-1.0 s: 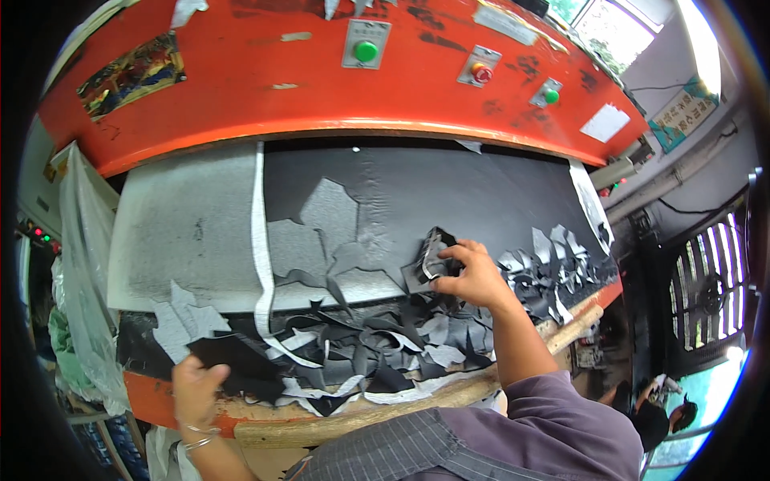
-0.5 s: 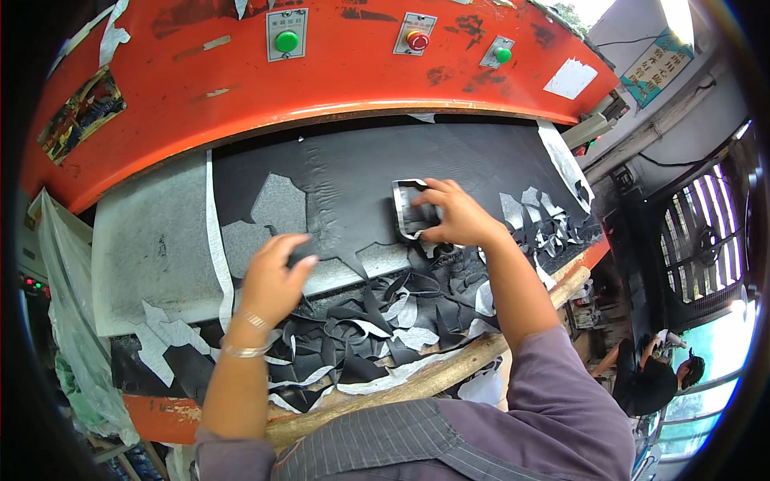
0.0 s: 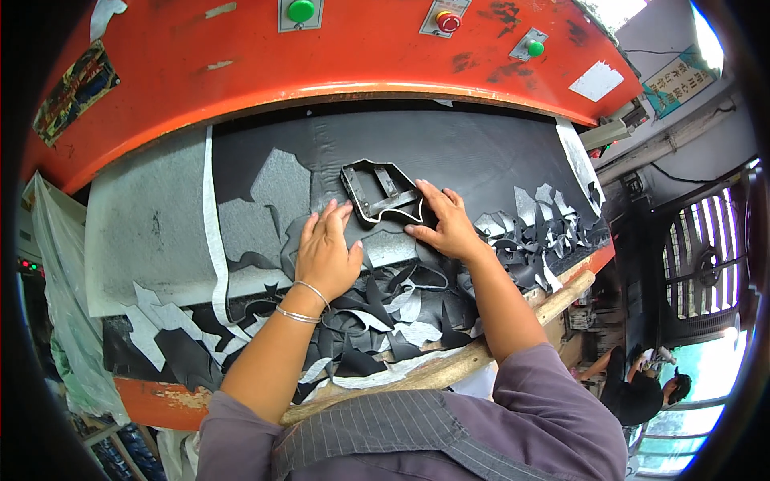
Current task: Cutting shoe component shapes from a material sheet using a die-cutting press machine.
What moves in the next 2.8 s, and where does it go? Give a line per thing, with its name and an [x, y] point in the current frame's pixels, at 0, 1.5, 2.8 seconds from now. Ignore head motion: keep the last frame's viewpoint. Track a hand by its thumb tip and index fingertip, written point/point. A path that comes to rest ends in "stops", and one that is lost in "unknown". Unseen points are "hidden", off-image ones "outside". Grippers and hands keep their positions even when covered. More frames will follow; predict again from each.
metal cutting die: [383, 194] hidden [396, 275]
left hand: [353, 243]/[344, 209] [433, 359]/[424, 366] [363, 299]/[353, 278]
right hand: [409, 233]/[418, 182] [489, 350]/[482, 316] [425, 314]/[390, 273]

